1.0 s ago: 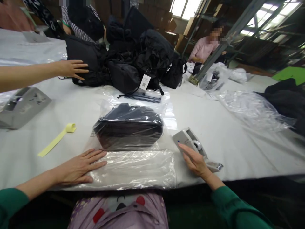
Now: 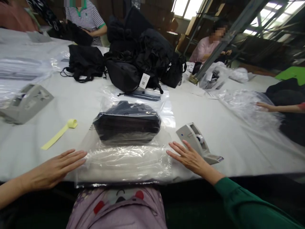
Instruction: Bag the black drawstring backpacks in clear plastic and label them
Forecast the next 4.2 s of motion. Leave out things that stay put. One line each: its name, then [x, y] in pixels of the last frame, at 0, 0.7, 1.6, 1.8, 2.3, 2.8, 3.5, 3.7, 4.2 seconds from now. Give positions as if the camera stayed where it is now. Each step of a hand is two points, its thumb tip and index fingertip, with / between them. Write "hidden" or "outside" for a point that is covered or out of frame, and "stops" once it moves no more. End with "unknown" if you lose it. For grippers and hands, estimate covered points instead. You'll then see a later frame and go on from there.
left hand: [69, 166]/[85, 159] [86, 138]/[92, 141] unknown
right hand: [183, 153]/[167, 152] [166, 142]/[163, 138] [167, 129]/[163, 131] [167, 128]/[163, 130] [175, 127]/[173, 127] [149, 136]/[145, 131] [187, 144]/[186, 138] [225, 152]/[220, 154] [216, 153]/[218, 156]

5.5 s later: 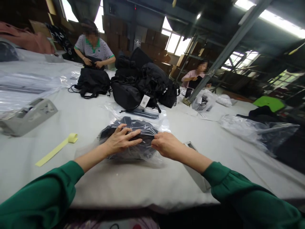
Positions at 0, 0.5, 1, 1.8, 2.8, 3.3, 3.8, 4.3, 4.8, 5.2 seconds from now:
left hand: [131, 140]/[141, 140] [133, 139]/[140, 139] [133, 139]/[141, 139] [106, 142]/[108, 134] unknown
right hand: [152, 145]/[155, 147] [150, 138]/[154, 141] [153, 137]/[156, 127] [139, 139]/[139, 128] [222, 173]/[215, 178] [217, 177]/[214, 181] [228, 194]/[225, 201] [191, 179]/[190, 180] [116, 135]/[118, 137] [117, 127]/[122, 129]

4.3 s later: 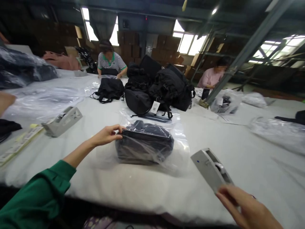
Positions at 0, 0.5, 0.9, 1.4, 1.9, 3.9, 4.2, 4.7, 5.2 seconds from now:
black backpack in clear plastic bag: [144, 143] [142, 145] [142, 142] [145, 141] [142, 143] [140, 149] stops
yellow strip of barcode labels: [83, 147] [83, 147] [83, 147] [83, 147] [83, 147] [97, 137] [92, 139] [101, 154] [106, 169]
left hand: [123, 136]/[120, 134] [120, 135]/[121, 133] [120, 134]/[120, 133] [127, 136]/[124, 133] [97, 160]/[102, 157] [98, 127]/[94, 133] [94, 135]/[96, 139] [84, 174]/[88, 161] [94, 177]/[97, 163]
right hand: [209, 191]/[209, 193] [130, 139]/[132, 140] [131, 131]/[135, 133] [137, 131]/[143, 125] [148, 140]/[149, 128] [149, 146]/[144, 141] [111, 154]/[107, 153] [91, 154]/[90, 158] [94, 175]/[100, 158]

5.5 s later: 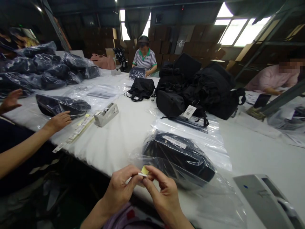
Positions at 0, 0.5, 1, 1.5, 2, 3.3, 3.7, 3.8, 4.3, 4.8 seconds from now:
yellow strip of barcode labels: [144, 172] [144, 174] [146, 179] [144, 183] [147, 195] [144, 195] [130, 142] stops
small white barcode sticker: hidden hidden hidden hidden hidden [173, 183] [192, 171] [196, 173] [196, 155] [195, 149]
left hand: [140, 175]/[143, 178] [145, 183]/[144, 181] [144, 179]/[142, 184] [145, 184]/[139, 155] [147, 183]/[149, 167] [151, 186]/[146, 196] unknown
right hand: [144, 178]/[144, 166] [148, 176]/[145, 180] [146, 184]/[144, 181] [147, 185]/[147, 184] [153, 185]/[153, 190] [176, 178]/[175, 177] [192, 169]/[187, 164] [194, 169]/[188, 161] [196, 155]/[194, 135] [200, 145]/[195, 136]

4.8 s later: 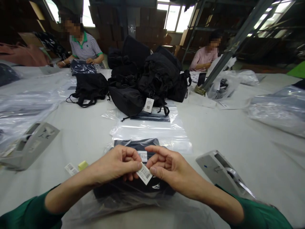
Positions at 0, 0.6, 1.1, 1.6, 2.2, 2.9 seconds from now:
small white barcode sticker: [144, 173] [144, 169] [146, 152] [146, 149] [146, 146] [144, 142]
left hand: [145, 164]/[140, 167] [142, 162]/[140, 165] [144, 145]/[143, 136] [144, 153]/[143, 155] [141, 145]/[143, 145] [141, 197]/[155, 187]
right hand: [149, 167]/[145, 149] [152, 158]/[148, 145] [146, 150]/[144, 141] [153, 140]/[150, 142] [148, 145]/[151, 149] [145, 139]/[151, 147]

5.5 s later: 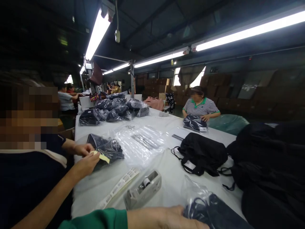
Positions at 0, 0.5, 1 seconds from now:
black backpack in clear plastic bag: hidden [143, 103] [162, 117]

